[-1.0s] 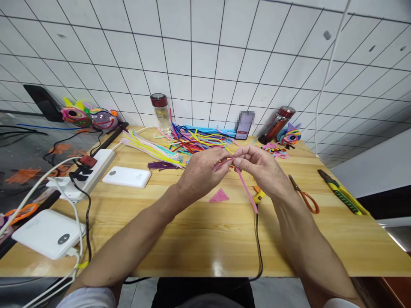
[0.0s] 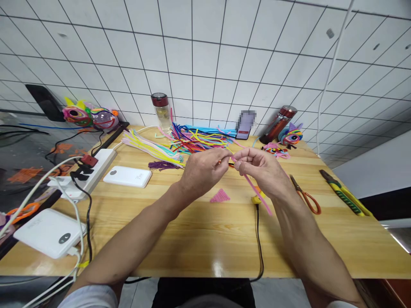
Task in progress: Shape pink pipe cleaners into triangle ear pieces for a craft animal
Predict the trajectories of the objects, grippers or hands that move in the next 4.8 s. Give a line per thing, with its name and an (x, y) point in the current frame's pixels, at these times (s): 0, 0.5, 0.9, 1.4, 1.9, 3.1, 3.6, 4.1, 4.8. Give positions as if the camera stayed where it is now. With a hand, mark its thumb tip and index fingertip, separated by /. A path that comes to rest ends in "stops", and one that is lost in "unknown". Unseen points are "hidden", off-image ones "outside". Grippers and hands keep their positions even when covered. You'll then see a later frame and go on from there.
long pink pipe cleaner: (235, 162) (236, 156) (237, 152) (235, 154) (231, 157) (229, 156) (228, 152) (229, 153) (234, 149)
left hand: (225, 158)/(231, 160) (233, 156)/(234, 155) (234, 159)/(231, 155) (237, 165)/(234, 164) (235, 151)/(230, 161) (230, 144)/(228, 157) (228, 150)/(217, 159) (232, 150)/(217, 162) (231, 156)/(224, 165)
right hand: (232, 164)/(233, 161) (231, 159)/(234, 155) (232, 154)/(236, 152) (234, 154)/(236, 152) (231, 160)/(232, 156) (232, 159)/(234, 162) (235, 159)/(238, 162) (233, 161)/(237, 164) (238, 157)/(240, 160)

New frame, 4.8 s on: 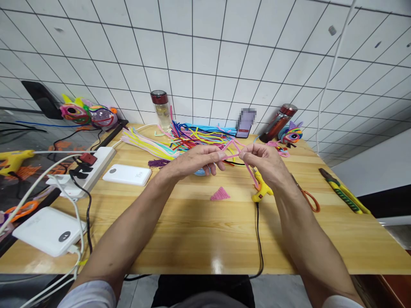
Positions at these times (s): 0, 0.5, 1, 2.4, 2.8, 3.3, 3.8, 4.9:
long pink pipe cleaner: (235, 147) (235, 149) (236, 148) (237, 146) (234, 150) (262, 137) (256, 141) (237, 162)
pink woven triangle piece: (220, 193) (220, 193) (220, 193) (220, 193) (220, 193) (220, 193) (225, 192) (230, 166)
left hand: (232, 154)/(224, 163) (230, 159)/(231, 155) (229, 154)/(230, 152) (233, 160)/(236, 156) (230, 150)/(230, 152) (228, 180)/(220, 184) (220, 194)/(219, 192) (229, 159)/(235, 161)
right hand: (239, 155)/(241, 158) (238, 157)/(241, 160) (239, 155)/(242, 159) (239, 157)/(241, 159) (237, 157)/(240, 160) (262, 146)/(266, 149) (257, 148)/(263, 152) (241, 164)/(245, 167)

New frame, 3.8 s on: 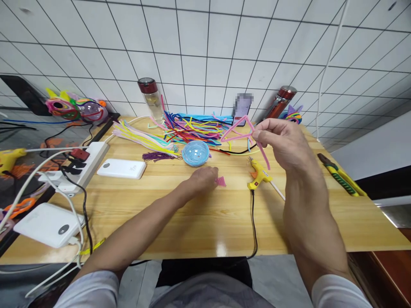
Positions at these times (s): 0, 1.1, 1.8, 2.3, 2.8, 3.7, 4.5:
long pink pipe cleaner: (248, 127) (231, 150) (232, 146) (232, 144) (231, 141) (233, 137) (235, 137)
pink woven triangle piece: (220, 181) (220, 154) (220, 149) (220, 147) (221, 141) (218, 141) (222, 141)
left hand: (216, 183)/(215, 181) (221, 148)/(229, 149) (219, 143)/(226, 144) (222, 148)/(226, 141) (226, 143)/(227, 136) (220, 143)/(230, 137) (224, 145)/(229, 138)
right hand: (250, 134)/(256, 138) (235, 152)/(239, 155) (237, 149)/(240, 151) (236, 147)/(239, 150) (235, 145)/(240, 148) (235, 142)/(240, 144) (236, 143)/(241, 144)

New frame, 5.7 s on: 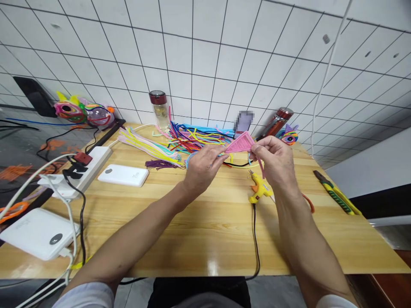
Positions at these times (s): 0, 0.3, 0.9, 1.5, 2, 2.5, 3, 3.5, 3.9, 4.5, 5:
long pink pipe cleaner: (249, 140) (249, 140) (249, 141) (248, 141) (243, 146) (246, 144) (241, 148) (233, 155) (232, 156) (230, 153) (230, 152)
pink woven triangle piece: (241, 144) (241, 144) (241, 144) (240, 145) (235, 150) (239, 147) (235, 151) (225, 158) (225, 157) (224, 155) (222, 151)
left hand: (227, 156)/(227, 150) (226, 155)/(226, 152) (225, 156)/(228, 154) (222, 146)/(219, 153) (231, 149)/(218, 156) (235, 163)/(223, 159) (234, 157)/(224, 161) (229, 150)/(229, 157) (229, 164)/(231, 164) (232, 147)/(229, 158) (232, 146)/(225, 157)
right hand: (250, 146)/(255, 149) (250, 148)/(253, 150) (250, 148)/(253, 150) (248, 148)/(253, 150) (242, 153)/(247, 154) (247, 149)/(252, 151) (242, 155)/(247, 155) (236, 159)/(239, 160) (235, 162)/(237, 163) (231, 159)/(237, 156) (234, 157)/(237, 155)

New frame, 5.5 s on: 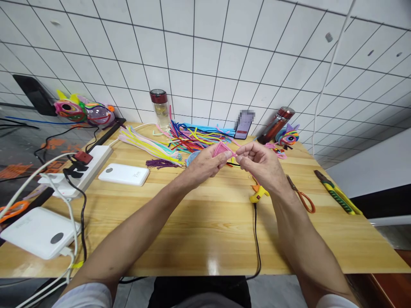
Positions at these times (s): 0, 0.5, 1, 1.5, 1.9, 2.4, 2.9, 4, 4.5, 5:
long pink pipe cleaner: (231, 151) (231, 152) (230, 152) (233, 152) (233, 155) (229, 150) (230, 153) (232, 155) (232, 153) (249, 138)
pink woven triangle piece: (222, 151) (222, 151) (223, 152) (226, 154) (227, 156) (218, 148) (219, 150) (222, 157) (223, 156) (240, 141)
left hand: (237, 150)/(227, 157) (239, 152)/(228, 156) (237, 155)/(226, 160) (235, 156)/(228, 163) (235, 156)/(227, 163) (234, 143)/(221, 155) (235, 146)/(220, 159) (225, 135)/(226, 163) (224, 134)/(236, 158) (237, 157)/(231, 144)
right hand: (233, 157)/(237, 155) (233, 157)/(236, 155) (232, 157)/(236, 156) (232, 156)/(236, 156) (233, 155)/(236, 154) (233, 156)/(236, 153) (232, 155)/(234, 158) (234, 159)/(236, 162) (233, 159)/(237, 164) (249, 147)/(250, 149)

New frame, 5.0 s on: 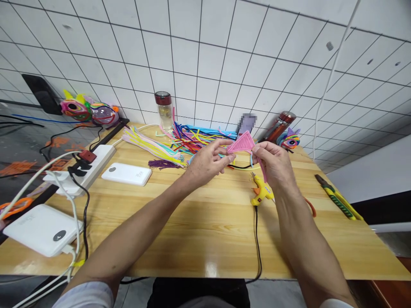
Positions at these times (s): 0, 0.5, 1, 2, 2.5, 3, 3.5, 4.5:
long pink pipe cleaner: (252, 141) (252, 140) (251, 142) (250, 141) (249, 141) (250, 141) (241, 148) (240, 148)
pink woven triangle piece: (243, 144) (242, 143) (242, 143) (241, 144) (240, 143) (242, 144) (233, 148) (231, 148)
left hand: (240, 159)/(234, 147) (231, 151)/(231, 145) (229, 152)/(234, 144) (230, 154)/(237, 143) (229, 154)/(237, 142) (232, 156)/(235, 147) (238, 149)/(232, 158) (231, 138)/(225, 156)
right hand: (251, 150)/(253, 152) (251, 150)/(252, 153) (251, 150)/(252, 152) (249, 150)/(248, 150) (248, 150)/(245, 150) (249, 150)/(248, 153) (242, 153)/(239, 153) (241, 153)/(237, 149)

